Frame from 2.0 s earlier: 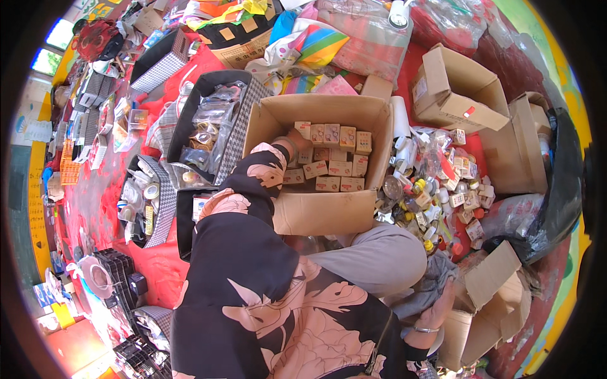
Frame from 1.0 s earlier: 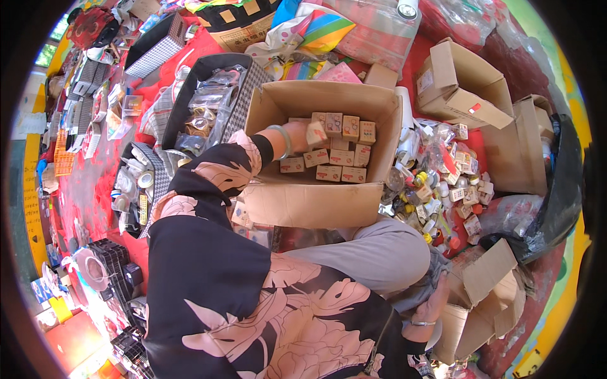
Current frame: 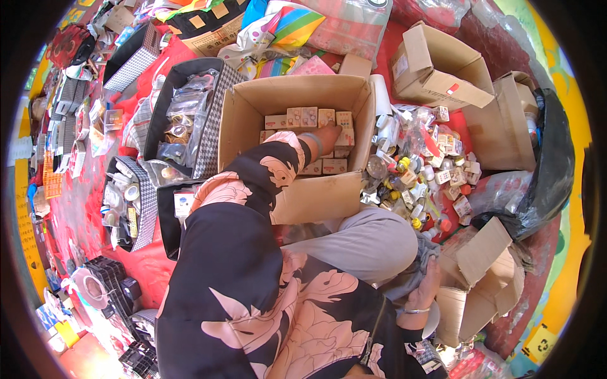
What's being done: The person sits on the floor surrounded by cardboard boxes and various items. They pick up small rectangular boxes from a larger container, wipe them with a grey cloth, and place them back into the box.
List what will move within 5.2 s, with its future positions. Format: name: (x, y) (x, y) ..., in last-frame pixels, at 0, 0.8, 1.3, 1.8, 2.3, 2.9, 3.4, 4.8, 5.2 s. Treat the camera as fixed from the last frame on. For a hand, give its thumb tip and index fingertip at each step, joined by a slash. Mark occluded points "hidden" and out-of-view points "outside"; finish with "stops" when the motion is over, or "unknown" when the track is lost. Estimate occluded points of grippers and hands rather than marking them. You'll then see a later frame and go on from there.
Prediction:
grey cloth: (417, 266) (385, 218) (336, 214) (343, 212) (349, 198) (347, 200) stops
small box with red label: hidden (280, 137) (292, 135) (341, 149) (341, 149) (341, 149) (343, 149) (341, 111) (348, 120)
small tan printed box: (343, 120) (343, 120) (343, 120) (343, 120) (345, 123) (311, 139) hidden hidden hidden
left hand: (330, 147)/(338, 131) (274, 149)/(274, 132) (285, 151)/(286, 129) (330, 152)/(333, 142) (344, 133)/(340, 113) (303, 151)/(314, 127) (331, 155)/(342, 141) (344, 117)/(324, 105) (344, 134)/(333, 103)
right hand: (435, 256)/(430, 248) (393, 221)/(392, 197) (337, 198)/(334, 188) (346, 193)/(341, 182) (354, 184)/(349, 174) (350, 185)/(347, 176) (350, 185)/(346, 177) stops

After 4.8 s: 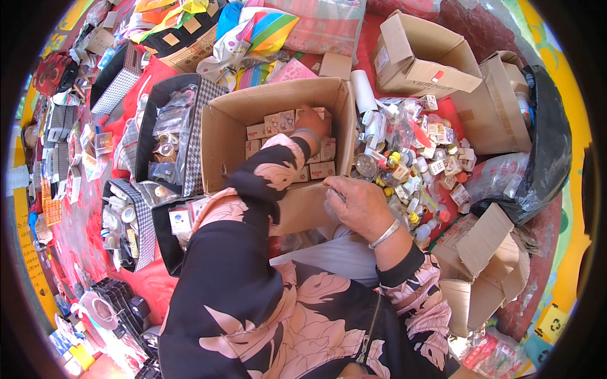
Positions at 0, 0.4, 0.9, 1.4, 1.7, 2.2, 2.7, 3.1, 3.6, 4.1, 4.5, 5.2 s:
grey cloth: (332, 208) (332, 209) (331, 210) (328, 210) (328, 210) (327, 209) (328, 211) (325, 214) (328, 212) (321, 213) stops
small box with red label: (320, 115) (327, 124) stops
left hand: (328, 118)/(307, 108) (330, 136)/(315, 105) (325, 135)/(317, 111) (322, 140)/(323, 115) (323, 137)/(326, 112) (320, 131)/(324, 110) (320, 153)/(326, 131) (314, 144)/(328, 128) (273, 122)/(273, 123) (282, 126)/(284, 124) (277, 136)/(270, 133) (268, 110)/(262, 114)
right hand: (335, 193)/(331, 185) (336, 193)/(331, 187) (334, 194)/(330, 186) (331, 195)/(327, 186) (331, 197)/(328, 187) (329, 196)/(327, 188) (330, 199)/(325, 188) (329, 199)/(324, 188) (332, 202)/(325, 191) (323, 203)/(317, 191) stops

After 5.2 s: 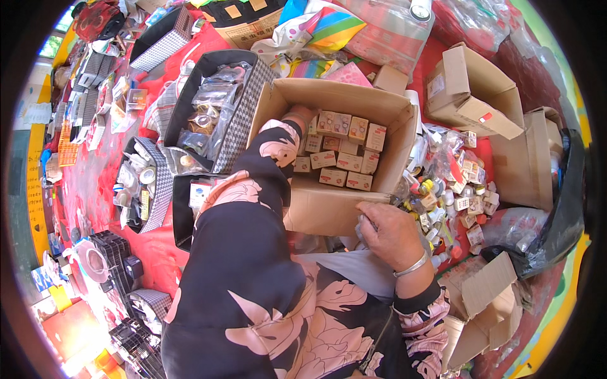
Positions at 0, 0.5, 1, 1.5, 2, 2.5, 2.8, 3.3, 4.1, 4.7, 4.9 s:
grey cloth: (362, 230) (361, 229) (385, 228) (463, 355) (417, 331) (424, 336) (430, 339) (441, 346) (475, 296) (479, 314) (479, 277)
small white box with yellow picture: hidden hidden hidden hidden (462, 334) (448, 284) (449, 284) (486, 378) (484, 347) (480, 323) (480, 321)
left hand: (316, 107)/(309, 109) (314, 117)/(305, 117) (312, 114)/(302, 116) (308, 100)/(307, 92) (479, 285)/(477, 288) (469, 280)/(464, 288) (469, 281)/(463, 290) (477, 289)/(467, 299) (483, 271)/(484, 279) (487, 273)/(484, 283) (479, 263)/(479, 269)
right hand: (366, 219)/(364, 207) (364, 218)/(362, 206) (404, 218)/(396, 206) (482, 362)/(487, 354) (432, 328)/(433, 322) (426, 268)/(433, 268) (425, 269)/(430, 272) (452, 337)/(475, 325) (479, 300)/(490, 290) (491, 320)/(495, 306) (466, 285)/(486, 279)

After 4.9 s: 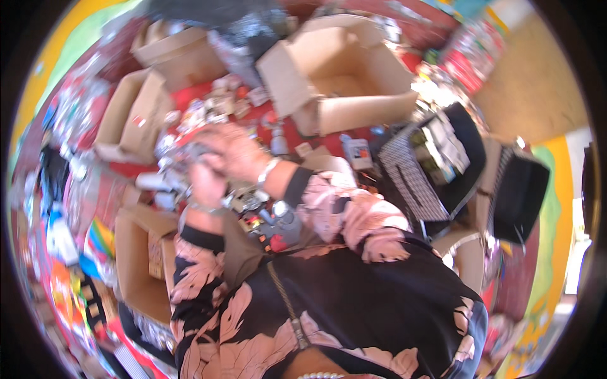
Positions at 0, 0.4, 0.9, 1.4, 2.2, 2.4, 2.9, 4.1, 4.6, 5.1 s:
grey cloth: (194, 152) (203, 130) (255, 116) (248, 137) (259, 123) (243, 148) (249, 148) (255, 129) (270, 120) (245, 143)
small white box with yellow picture: (211, 147) (212, 145) (214, 143) (208, 145) (212, 140) (207, 148) (213, 152) (204, 145) (203, 154) (109, 259)
left hand: (200, 143)/(210, 137) (194, 137)/(208, 130) (193, 135)/(217, 122) (209, 132)/(222, 123) (198, 131)/(217, 120) (199, 131)/(215, 118) (218, 135)/(230, 133) (213, 128)/(233, 119) (226, 124)/(225, 118) (116, 255)/(111, 241)
right hand: (210, 160)/(197, 141) (219, 130)/(218, 122) (259, 90)/(241, 92) (249, 99)/(237, 102) (264, 92)/(249, 95) (233, 116)/(227, 110) (239, 124)/(230, 124) (240, 115)/(234, 111) (260, 97)/(248, 102) (236, 109)/(228, 118)

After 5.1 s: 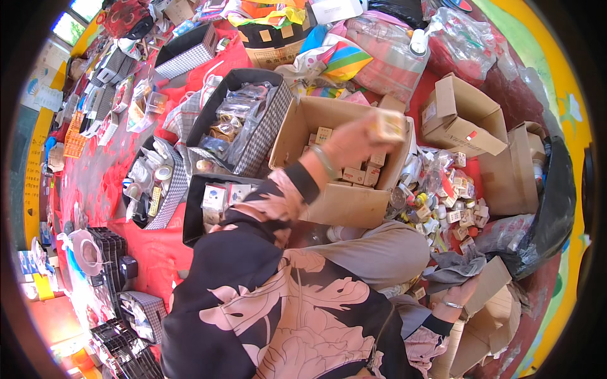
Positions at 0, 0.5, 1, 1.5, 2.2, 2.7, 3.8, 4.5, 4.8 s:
grey cloth: (453, 268) (451, 270) (448, 270) (444, 275) (443, 272) (441, 271) (474, 283) (453, 237) (449, 231)
small white box with yellow picture: (389, 126) (307, 131) (306, 131) (306, 133) (305, 135) (307, 134) stops
small white box with cartoon print: hidden hidden hidden hidden hidden hidden (491, 237) (469, 221) (466, 219)
left hand: (380, 126)/(393, 118) (316, 135)/(301, 124) (316, 139)/(302, 132) (306, 147)/(299, 139) (307, 141)/(299, 141) (308, 142)/(303, 144) (363, 131)/(363, 131) (448, 285)/(455, 284) (451, 279)/(458, 278)
right hand: (481, 264)/(475, 253) (478, 264)/(472, 253) (474, 265)/(467, 254) (472, 266)/(465, 257) (469, 265)/(463, 256) (467, 265)/(460, 257) (497, 281)/(493, 268) (463, 221)/(472, 225) (459, 218)/(466, 220)

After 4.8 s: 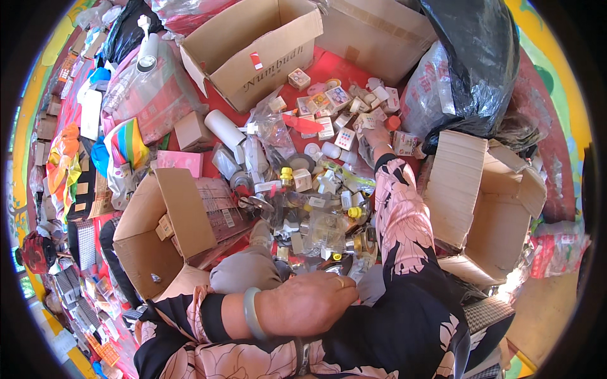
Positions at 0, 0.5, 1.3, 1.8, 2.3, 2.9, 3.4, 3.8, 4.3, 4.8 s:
grey cloth: (366, 152) (386, 228) (313, 334) (392, 260) (434, 240) (384, 278) (396, 260) (381, 271) (417, 272) (412, 253)
small white box with cartoon print: (373, 119) (354, 183) (359, 225) (361, 264) (346, 237) (365, 272) (356, 227) (400, 245) (362, 243) (362, 244)
left hand: (338, 307)/(352, 297) (344, 276)/(346, 257) (305, 282)/(348, 286) (349, 262)/(378, 249) (322, 254)/(351, 215) (370, 297)/(373, 252) (348, 250)/(348, 203) (371, 287)/(385, 224) (328, 250)/(370, 226) (322, 237)/(377, 233)
right hand: (362, 129)/(374, 120) (375, 194)/(365, 175) (343, 342)/(350, 316) (430, 234)/(414, 216) (488, 226)/(471, 204) (393, 260)/(396, 234) (420, 254)/(415, 218) (421, 222)/(423, 203) (452, 259)/(449, 236) (458, 228)/(446, 207)

